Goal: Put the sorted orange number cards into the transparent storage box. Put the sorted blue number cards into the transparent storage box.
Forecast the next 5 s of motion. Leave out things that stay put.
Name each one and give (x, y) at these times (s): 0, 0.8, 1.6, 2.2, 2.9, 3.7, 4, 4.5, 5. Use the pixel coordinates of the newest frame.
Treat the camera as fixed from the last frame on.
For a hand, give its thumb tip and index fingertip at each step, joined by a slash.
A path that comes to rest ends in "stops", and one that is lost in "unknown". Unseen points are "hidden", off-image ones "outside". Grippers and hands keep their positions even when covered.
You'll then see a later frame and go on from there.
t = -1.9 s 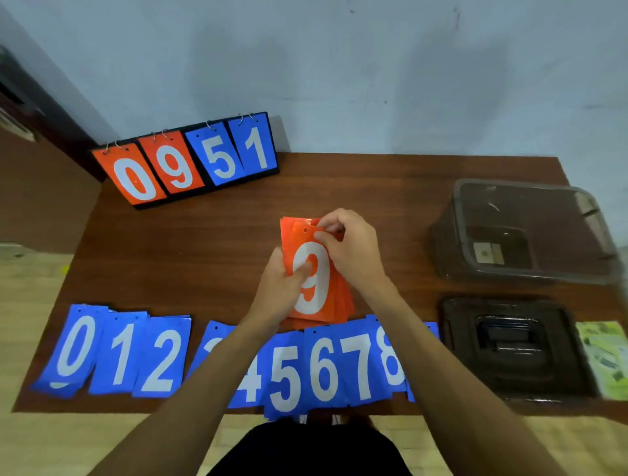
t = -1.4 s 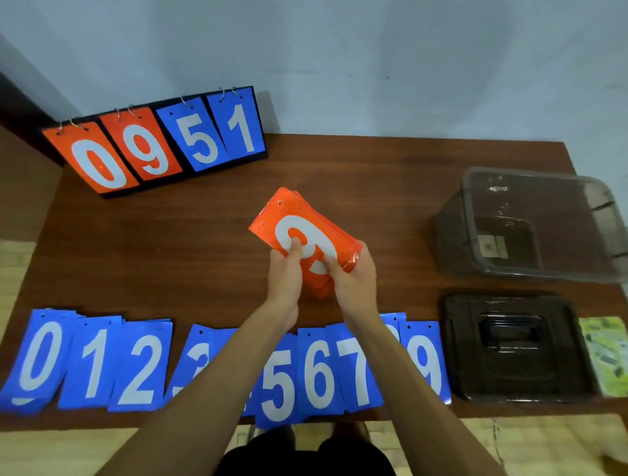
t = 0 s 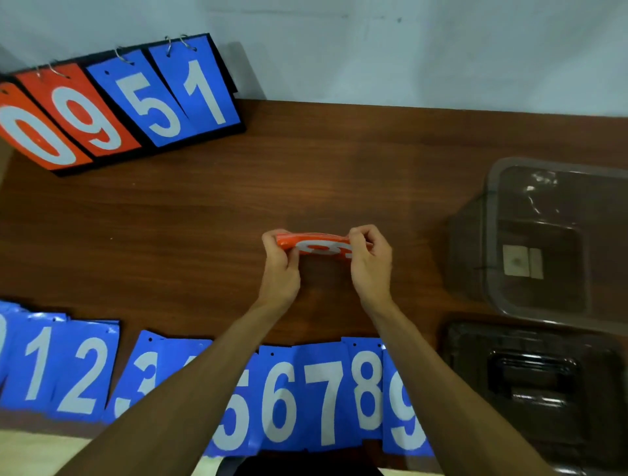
stack of orange number cards: (320, 245) (485, 248) (474, 250) (482, 250) stops
blue number 0 cards: (6, 339) (6, 339) (6, 339) (6, 339) (6, 339) (16, 351) outside outside hidden
blue number 1 cards: (35, 361) (35, 361) (35, 361) (35, 361) (35, 361) (24, 365) (5, 344) outside outside
left hand: (297, 246)/(288, 228) (456, 214)/(430, 181) (499, 259)/(475, 230) (256, 248)/(266, 242) outside (5, 350)/outside outside outside outside
right hand: (352, 230)/(346, 236) (546, 249)/(540, 236) (508, 246)/(517, 245) (335, 234)/(334, 234) (44, 322)/(56, 301) (50, 334)/(60, 310) (35, 309)/(44, 297) outside outside

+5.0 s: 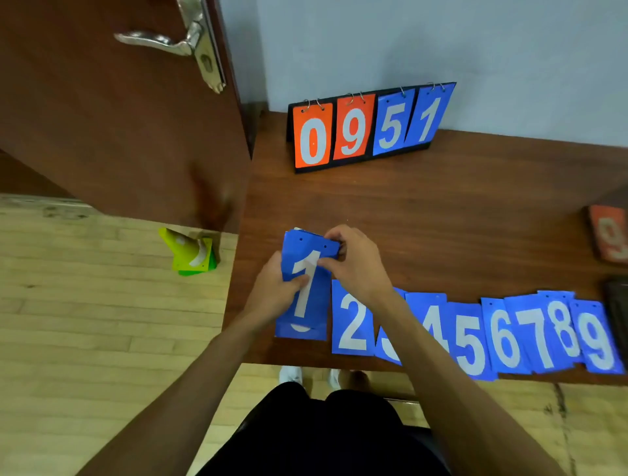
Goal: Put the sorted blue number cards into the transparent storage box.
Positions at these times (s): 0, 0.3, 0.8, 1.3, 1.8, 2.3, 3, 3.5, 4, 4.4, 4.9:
blue number 1 cards: (306, 282) (311, 278) (308, 278) (337, 257) hidden hidden hidden hidden hidden hidden hidden
blue number 2 cards: (352, 319) (352, 319) (350, 310) (356, 284) (355, 309) (361, 299) (355, 260) hidden hidden hidden hidden
blue number 3 cards: (391, 334) (391, 334) (391, 334) (391, 334) (391, 334) (390, 321) (398, 263) (379, 310) (389, 323) (406, 306) (432, 271)
blue number 4 cards: (429, 327) (429, 327) (429, 327) (429, 327) (429, 327) (429, 327) (429, 327) (429, 327) (426, 330) (424, 305) (473, 284)
left hand: (308, 269)/(303, 255) (306, 269)/(298, 260) (298, 273)/(290, 265) (335, 255)/(333, 258) (354, 300)/(346, 287) (361, 291)/(353, 279) (349, 251)/(349, 248) (380, 289)/(367, 290) (389, 302)/(382, 302) (405, 287)/(396, 293) (429, 256)/(421, 260)
right hand: (319, 256)/(322, 241) (355, 289)/(356, 264) (360, 288)/(353, 271) (373, 256)/(366, 249) (399, 282)/(400, 269) (397, 300)/(395, 279) (403, 237)/(397, 231) (415, 268)/(411, 261) (423, 320)/(421, 282) (437, 281)/(427, 267) (484, 259)/(478, 252)

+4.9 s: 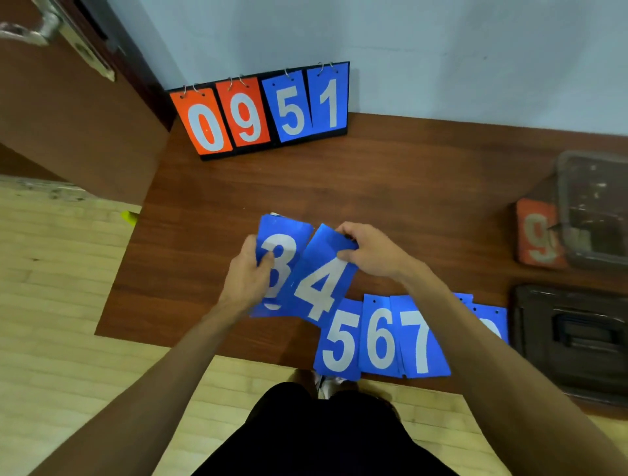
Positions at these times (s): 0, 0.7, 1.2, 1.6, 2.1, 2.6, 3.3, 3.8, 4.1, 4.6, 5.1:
blue number 4 cards: (321, 278) (304, 290) (282, 319) (242, 275) hidden hidden hidden hidden hidden hidden hidden
blue number 5 cards: (339, 340) (339, 340) (331, 340) (307, 306) (359, 299) (352, 305) (269, 262) hidden hidden hidden hidden
blue number 6 cards: (382, 337) (382, 337) (382, 337) (382, 337) (382, 337) (382, 337) (334, 282) (371, 304) (374, 313) (346, 303) (363, 275)
blue number 7 cards: (419, 337) (419, 337) (419, 337) (419, 337) (419, 337) (419, 337) (419, 337) (419, 337) (419, 337) (406, 339) (408, 296)
left hand: (269, 246)/(268, 249) (304, 275)/(298, 266) (277, 304)/(271, 296) (239, 260)/(232, 253) (364, 270)/(352, 270) (349, 291)/(335, 281) (269, 250)/(258, 238) (374, 285)/(369, 271) (371, 297)/(366, 286) (342, 290)/(333, 279) (359, 257)/(361, 253)
right hand: (338, 252)/(333, 244) (352, 285)/(355, 267) (335, 334)/(341, 295) (328, 279)/(318, 275) (378, 267)/(375, 251) (389, 316)/(385, 287) (351, 263)/(350, 258) (377, 269)/(381, 254) (423, 302)/(417, 281) (414, 311)/(402, 295) (426, 262)/(415, 260)

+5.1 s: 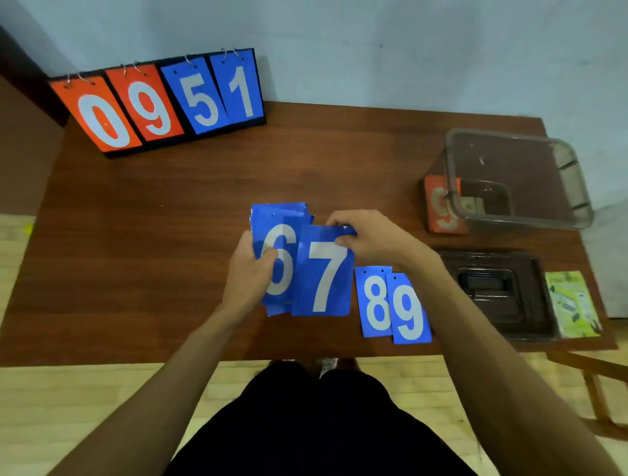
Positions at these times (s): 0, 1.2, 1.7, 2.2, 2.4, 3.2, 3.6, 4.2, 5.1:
blue number 8 cards: (375, 301) (363, 271) (378, 268) (385, 276) (377, 277) (262, 210) hidden hidden hidden
blue number 9 cards: (408, 310) (408, 310) (408, 310) (408, 310) (411, 315) (310, 224) (286, 197) (334, 194) (332, 208)
left hand: (274, 241)/(276, 237) (310, 258)/(300, 248) (351, 233)/(351, 242) (381, 254)/(371, 251) (372, 255)/(364, 251) (257, 192)/(261, 190) (281, 176)/(278, 170) (319, 183)/(284, 172) (305, 186)/(306, 184)
right hand: (336, 238)/(326, 237) (373, 252)/(367, 250) (383, 234)/(387, 228) (420, 257)/(415, 246) (408, 296)/(399, 271) (317, 190)/(317, 178) (291, 173)/(302, 155) (351, 204)/(354, 183) (347, 194)/(352, 193)

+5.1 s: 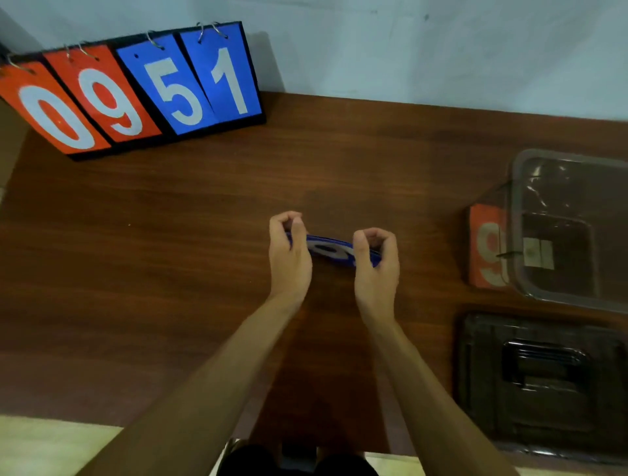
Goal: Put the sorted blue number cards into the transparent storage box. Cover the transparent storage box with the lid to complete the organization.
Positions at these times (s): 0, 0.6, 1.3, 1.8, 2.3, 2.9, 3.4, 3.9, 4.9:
blue number 9 cards: (332, 250) (352, 236) (329, 278) (389, 226) (585, 232) (577, 253) (568, 254) stops
dark translucent box lid: (546, 383) (546, 383) (546, 383) (546, 383) (546, 383) (546, 383) (546, 383) (546, 383) outside
left hand: (298, 219)/(301, 213) (314, 213)/(327, 208) (304, 261)/(303, 238) (388, 226)/(356, 203) (586, 235)/(572, 193) (524, 227)/(513, 195) (529, 238)/(523, 214) (552, 380)/(568, 374) (605, 382)/(575, 336)
right hand: (354, 234)/(362, 231) (393, 222)/(384, 209) (350, 252)/(341, 252) (412, 221)/(417, 221) (624, 239)/(604, 221) (605, 257)/(605, 251) (620, 250)/(622, 259) outside outside

